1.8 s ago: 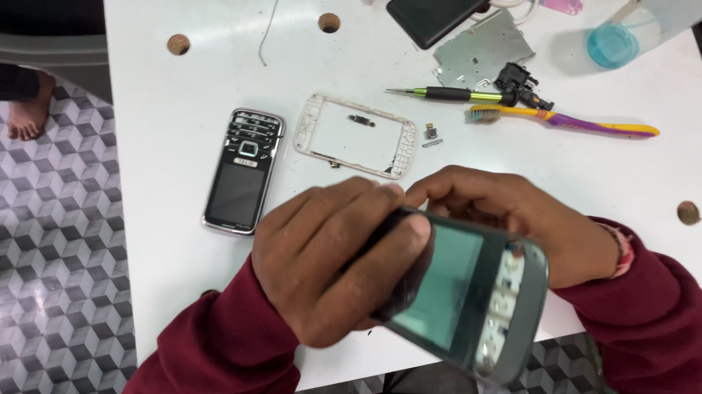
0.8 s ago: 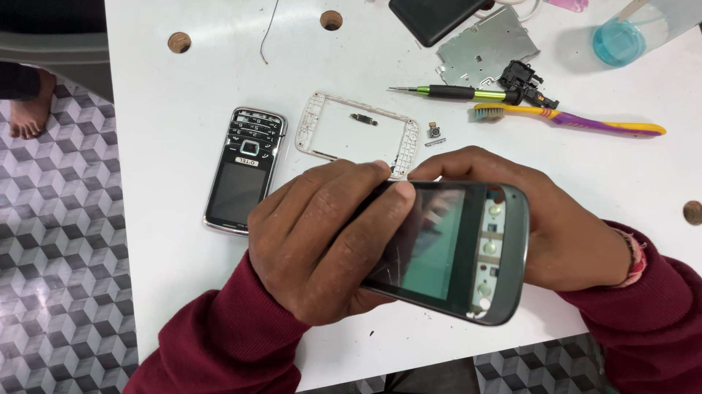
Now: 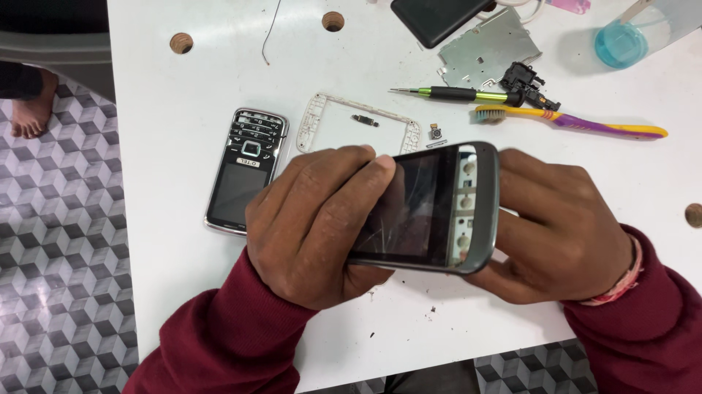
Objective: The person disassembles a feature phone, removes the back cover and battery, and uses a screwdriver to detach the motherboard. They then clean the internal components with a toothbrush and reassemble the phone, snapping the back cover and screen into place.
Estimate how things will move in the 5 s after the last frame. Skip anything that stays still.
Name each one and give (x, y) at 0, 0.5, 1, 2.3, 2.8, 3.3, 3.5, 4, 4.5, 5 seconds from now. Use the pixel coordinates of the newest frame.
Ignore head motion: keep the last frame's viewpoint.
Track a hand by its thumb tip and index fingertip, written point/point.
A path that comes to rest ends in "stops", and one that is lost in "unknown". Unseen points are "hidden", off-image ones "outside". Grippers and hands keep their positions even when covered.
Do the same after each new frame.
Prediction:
black touchscreen phone: (400, 210) (408, 228) (430, 238) (424, 209) (420, 211) (415, 227) (417, 232) (418, 230) (421, 228) (420, 215)
left hand: (419, 246)/(381, 159) (427, 262)/(387, 174) (442, 253)/(402, 171) (405, 238)/(409, 156) (403, 243)/(411, 158) (404, 258)/(425, 174) (406, 262)/(426, 181) (414, 262)/(427, 176) (453, 277)/(428, 186) (438, 252)/(420, 173)
right hand: (443, 247)/(460, 209) (446, 261)/(437, 193) (447, 246)/(439, 185) (489, 179)/(454, 153) (482, 172)/(452, 158) (462, 187)/(439, 176) (460, 191)/(440, 180) (459, 191)/(442, 181) (458, 186)/(444, 179) (480, 207)/(438, 174)

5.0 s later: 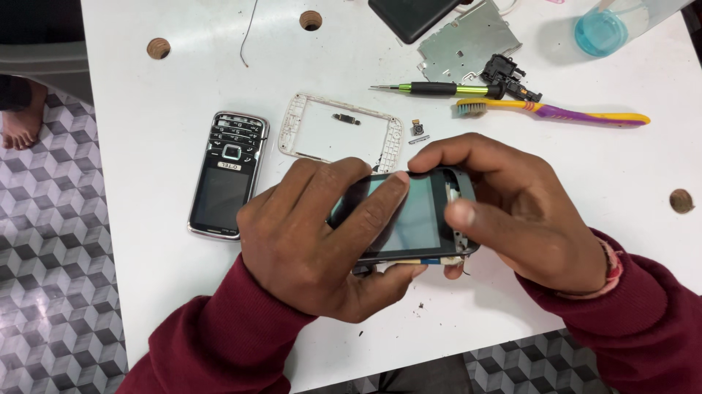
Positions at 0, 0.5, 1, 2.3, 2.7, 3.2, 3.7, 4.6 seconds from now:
black touchscreen phone: (400, 217) (402, 218) (403, 212) (412, 210) (409, 206) (416, 214) (413, 196) (395, 201)
left hand: (420, 254)/(398, 174) (411, 255)/(396, 173) (385, 237)/(397, 178) (404, 247)/(397, 169) (400, 235)/(401, 170) (387, 244)/(414, 164) (373, 214)/(400, 142) (367, 221)/(383, 150)
right hand: (460, 206)/(419, 174) (439, 262)/(418, 163) (444, 238)/(421, 177) (427, 253)/(430, 144) (442, 234)/(426, 154) (434, 244)/(433, 166) (462, 242)/(440, 109) (490, 167)/(424, 136)

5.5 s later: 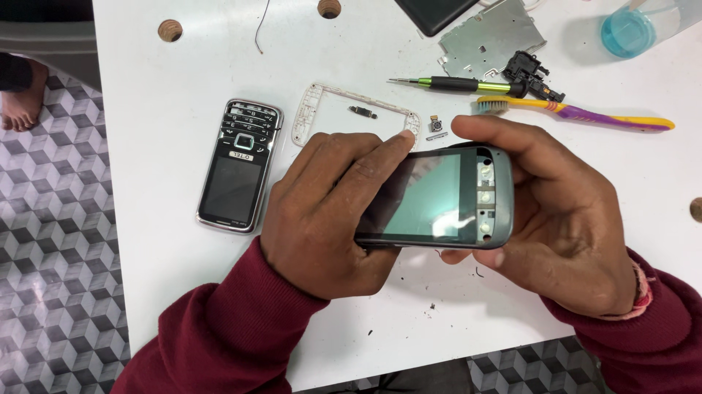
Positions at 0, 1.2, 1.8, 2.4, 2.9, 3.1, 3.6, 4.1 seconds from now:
black touchscreen phone: (422, 198) (428, 200) (418, 175) (407, 166) (400, 154) (395, 145) stops
left hand: (378, 218)/(400, 132) (371, 220)/(403, 130) (379, 202)/(397, 107) (374, 205)/(382, 121) (365, 200)/(358, 81) (351, 194)/(343, 59) (353, 195)/(358, 67) (352, 193)/(370, 82)
right hand: (481, 246)/(464, 129) (504, 240)/(474, 129) (482, 148)/(457, 122) (493, 186)/(444, 123) (479, 171)/(450, 92) (466, 158)/(457, 82) (480, 185)/(458, 88) (467, 160)/(458, 85)

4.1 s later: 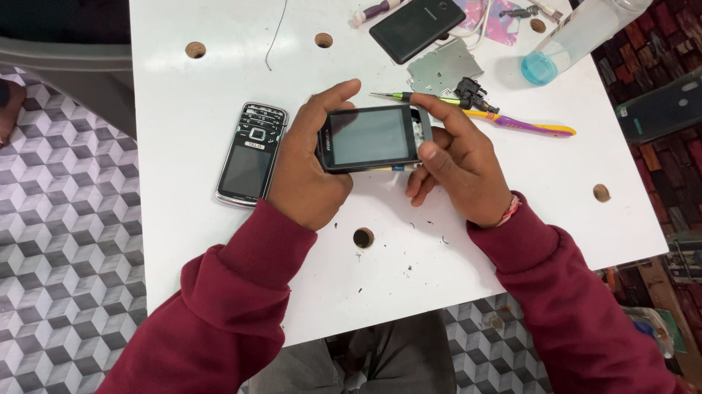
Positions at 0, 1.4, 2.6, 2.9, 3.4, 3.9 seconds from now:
black touchscreen phone: (373, 139) (381, 145) (385, 130) (386, 133) (390, 137) (392, 135)
left hand: (339, 177)/(357, 89) (362, 180)/(366, 91) (360, 139)/(333, 81) (357, 139)/(327, 78) (364, 150)/(337, 78) (369, 171)/(341, 82)
right hand: (423, 144)/(414, 101) (409, 178)/(410, 111) (408, 178)/(421, 108) (407, 176)/(421, 110) (395, 179)/(421, 99) (399, 178)/(424, 105)

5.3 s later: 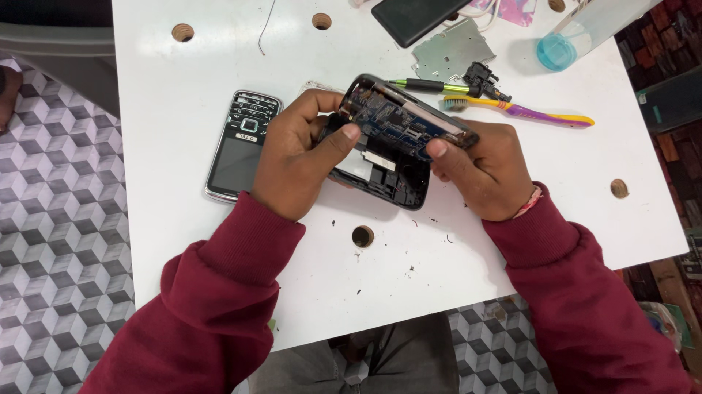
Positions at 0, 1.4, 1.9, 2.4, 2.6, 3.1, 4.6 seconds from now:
black touchscreen phone: (393, 137) (382, 152) (384, 160) (378, 157) (371, 156) (364, 149) (411, 138)
left hand: (356, 127)/(358, 109) (315, 94)/(359, 104) (297, 92)/(359, 116) (303, 88)/(355, 104) (337, 110)/(355, 98) (334, 106)/(347, 86) (360, 134)/(377, 107)
right hand: (435, 144)/(432, 158) (446, 139)/(448, 126) (418, 175)/(405, 173) (402, 189)/(387, 178) (391, 186)/(372, 184) (396, 179)/(396, 156) (416, 143)/(430, 117)

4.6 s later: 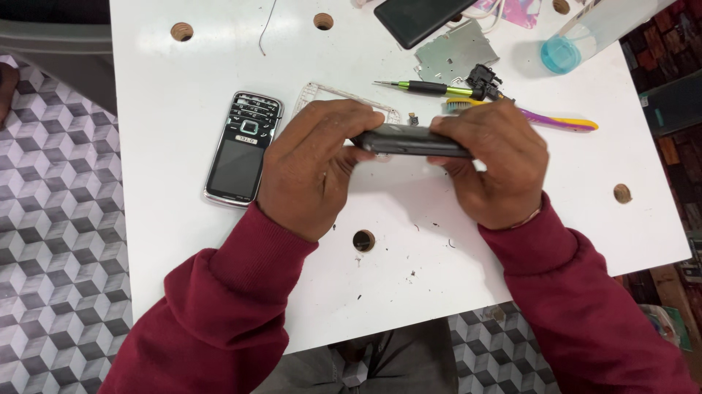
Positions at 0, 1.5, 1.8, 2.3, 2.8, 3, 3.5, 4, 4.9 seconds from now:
black touchscreen phone: (415, 141) (426, 168) (412, 158) (415, 145) (421, 147) (406, 137) (412, 136) (413, 138) (305, 76)
left hand: (362, 137)/(381, 109) (401, 171)/(409, 139) (387, 156)/(390, 136) (383, 155)/(382, 127) (377, 145)/(377, 117) (384, 143)/(364, 89) (370, 178)/(383, 115) (369, 178)/(383, 114) (349, 140)/(308, 70)
right hand: (420, 146)/(435, 120) (408, 179)/(431, 139) (412, 171)/(469, 134) (435, 141)/(455, 130) (415, 156)/(444, 128) (412, 169)/(439, 106) (447, 126)/(484, 87) (443, 131)/(472, 104) (461, 119)/(471, 92)

